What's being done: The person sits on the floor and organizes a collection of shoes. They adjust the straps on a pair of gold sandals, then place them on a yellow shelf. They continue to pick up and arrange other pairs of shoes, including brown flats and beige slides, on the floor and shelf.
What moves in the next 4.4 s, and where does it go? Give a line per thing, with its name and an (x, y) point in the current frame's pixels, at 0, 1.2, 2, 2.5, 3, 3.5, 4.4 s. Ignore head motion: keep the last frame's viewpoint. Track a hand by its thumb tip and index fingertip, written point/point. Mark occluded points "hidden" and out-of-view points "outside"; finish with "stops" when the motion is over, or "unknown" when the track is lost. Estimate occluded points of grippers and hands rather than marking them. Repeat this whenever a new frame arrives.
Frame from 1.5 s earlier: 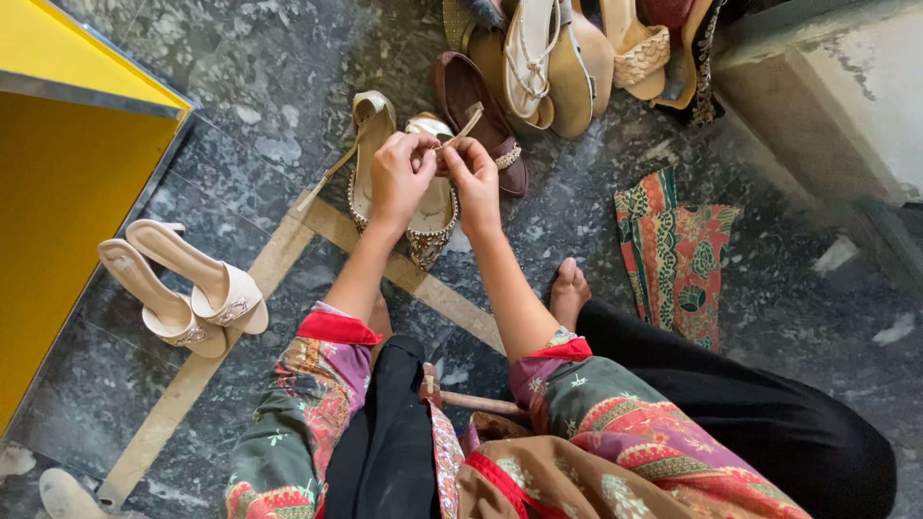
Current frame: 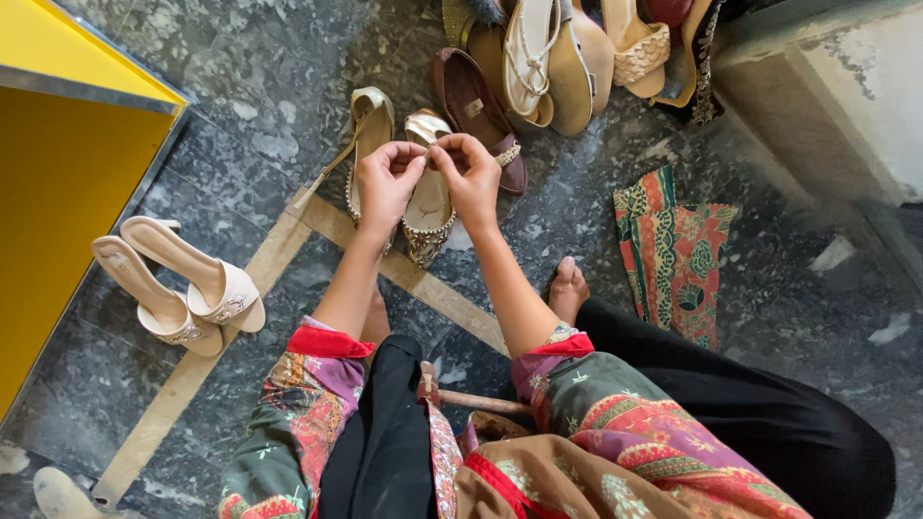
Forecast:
left hand: (423, 156)/(424, 152) (419, 148)/(414, 148) (409, 141)/(401, 140) (405, 140)/(403, 143) (400, 136)/(397, 136) (392, 131)/(411, 136) (403, 143)/(396, 133)
right hand: (434, 148)/(436, 146) (435, 150)/(435, 140) (423, 145)/(428, 140) (421, 139)/(416, 134) (414, 145)/(416, 124) (431, 137)/(420, 130) (413, 154)/(409, 134)

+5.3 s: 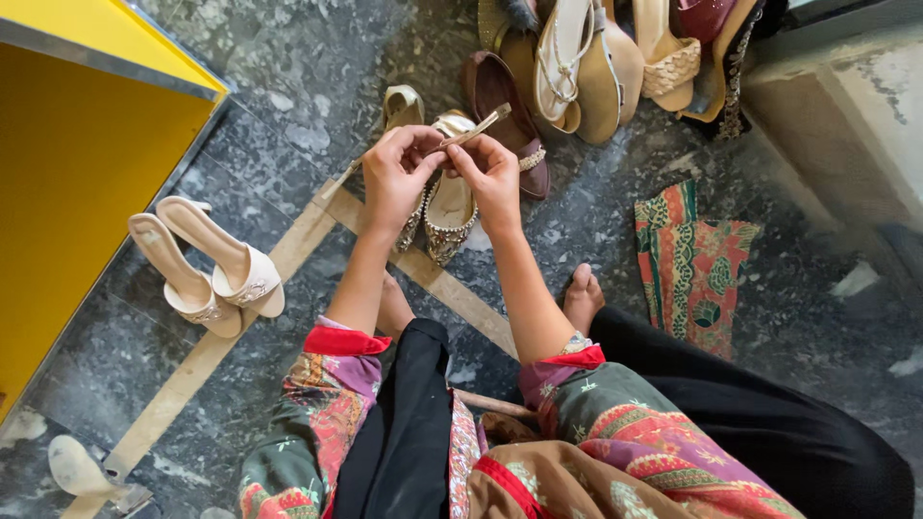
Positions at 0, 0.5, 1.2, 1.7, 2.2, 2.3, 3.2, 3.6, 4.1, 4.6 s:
left hand: (443, 151)/(439, 134) (442, 157)/(436, 149) (435, 158)/(435, 129) (439, 156)/(437, 136) (423, 151)/(423, 133) (417, 147)/(410, 130) (425, 154)/(425, 141) (414, 155)/(419, 141) (457, 183)/(448, 172) (418, 159)/(419, 167)
right hand: (452, 149)/(448, 145) (451, 152)/(451, 152) (464, 154)/(458, 151) (489, 144)/(481, 142) (432, 160)/(436, 134) (424, 157)/(427, 134) (458, 146)/(455, 133) (547, 122)/(548, 113) (509, 132)/(505, 118) (462, 147)/(460, 140)

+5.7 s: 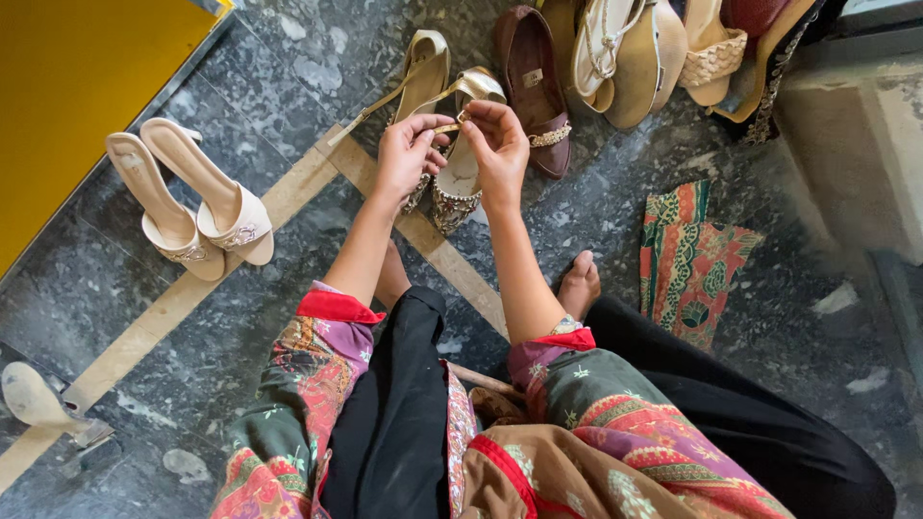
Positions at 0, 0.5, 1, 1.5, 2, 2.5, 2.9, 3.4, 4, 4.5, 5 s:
left hand: (431, 129)/(448, 120) (431, 126)/(444, 123) (438, 126)/(440, 125) (441, 127)/(442, 131) (451, 130)/(452, 132) (455, 123)/(455, 115) (446, 123)/(452, 121) (432, 119)/(433, 113) (412, 135)/(393, 114) (397, 116)/(407, 84) (421, 126)/(421, 104)
right hand: (466, 123)/(474, 107) (459, 136)/(458, 112) (467, 130)/(466, 109) (465, 133)/(463, 113) (457, 137)/(456, 118) (455, 139)/(457, 119) (474, 126)/(476, 118) (474, 123)/(475, 115) (476, 122)/(477, 115) (479, 129)/(479, 122) (489, 126)/(488, 119)

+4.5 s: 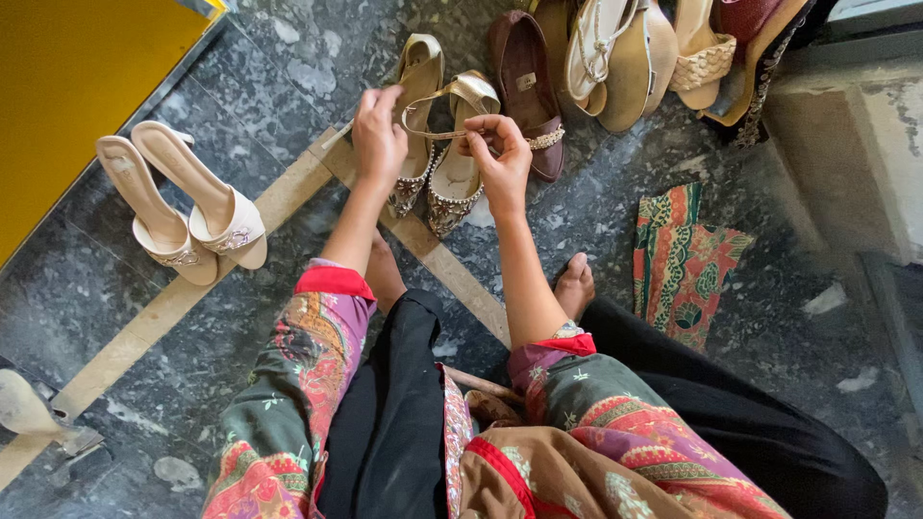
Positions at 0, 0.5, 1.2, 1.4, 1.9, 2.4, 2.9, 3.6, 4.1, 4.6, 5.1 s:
left hand: (390, 120)/(400, 87) (414, 129)/(414, 108) (436, 137)/(444, 113) (441, 149)/(451, 120) (439, 141)/(436, 117) (437, 115)/(425, 103) (430, 112)/(421, 110) (426, 131)/(426, 115) (453, 155)/(460, 132) (441, 139)/(441, 124) (383, 106)/(385, 99)
right hand: (472, 131)/(471, 125) (481, 129)/(480, 122) (461, 122)/(448, 116) (461, 132)/(455, 121) (465, 145)/(465, 137) (465, 163)/(466, 156) (467, 155)/(464, 151) (467, 153)/(467, 142) (476, 153)/(474, 144) (470, 153)/(468, 146) (484, 160)/(484, 155)

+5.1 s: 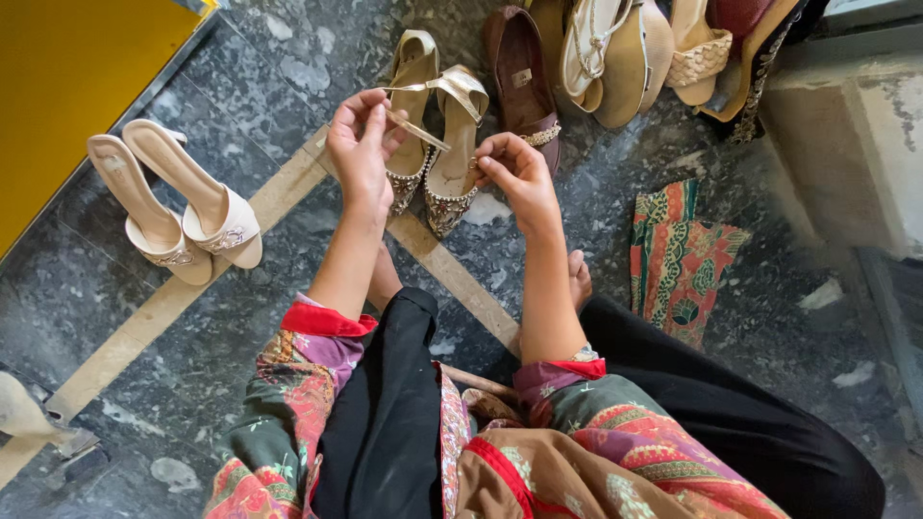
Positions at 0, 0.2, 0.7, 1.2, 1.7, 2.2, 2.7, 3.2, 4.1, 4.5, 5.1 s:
left hand: (379, 104)/(381, 97) (431, 133)/(434, 124) (450, 155)/(454, 134) (448, 151)/(454, 144) (441, 141)/(448, 135) (443, 142)/(442, 134) (441, 141)/(441, 135) (446, 149)/(443, 140) (434, 144)/(449, 140) (436, 145)/(442, 133) (433, 162)/(451, 124)
right hand: (482, 158)/(481, 154) (475, 153)/(473, 145) (470, 143)/(473, 124) (470, 145)/(468, 137) (466, 144)/(456, 141) (456, 149)/(445, 144) (455, 152)/(453, 144) (457, 144)/(453, 134) (457, 148)/(456, 139) (449, 158)/(451, 139) (458, 150)/(460, 128)

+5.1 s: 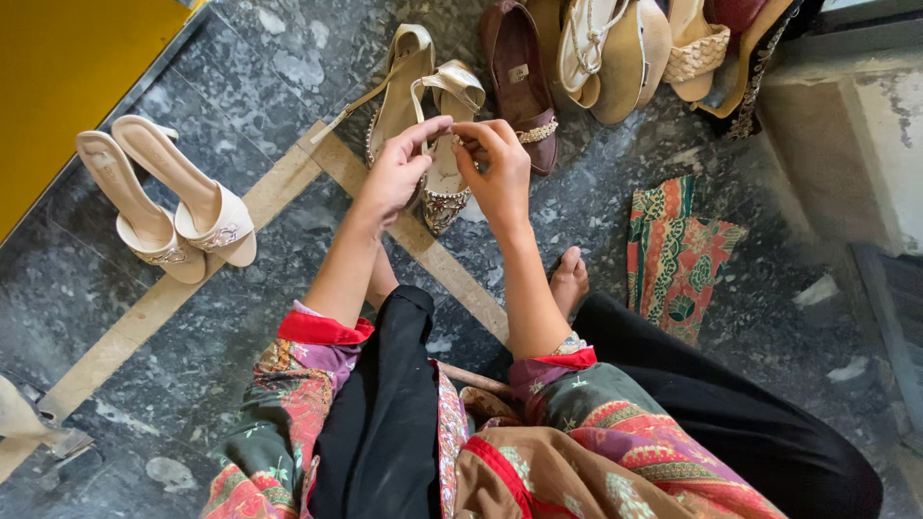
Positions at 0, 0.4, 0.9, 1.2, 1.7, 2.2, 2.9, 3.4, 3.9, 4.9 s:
left hand: (430, 159)/(448, 120) (439, 138)/(425, 93) (425, 123)/(412, 86) (423, 122)/(409, 88) (460, 136)/(468, 132) (460, 144)/(463, 141) (454, 140)/(456, 136) (454, 142)/(455, 140) (447, 140)/(448, 136) (446, 138)/(446, 137)
right hand: (456, 146)/(458, 124) (468, 141)/(470, 123) (478, 141)/(482, 123) (477, 141)/(481, 121) (476, 144)/(475, 124) (472, 145)/(471, 126) (468, 147)/(468, 126) (463, 150)/(460, 128) (463, 144)/(466, 125) (459, 150)/(464, 121)

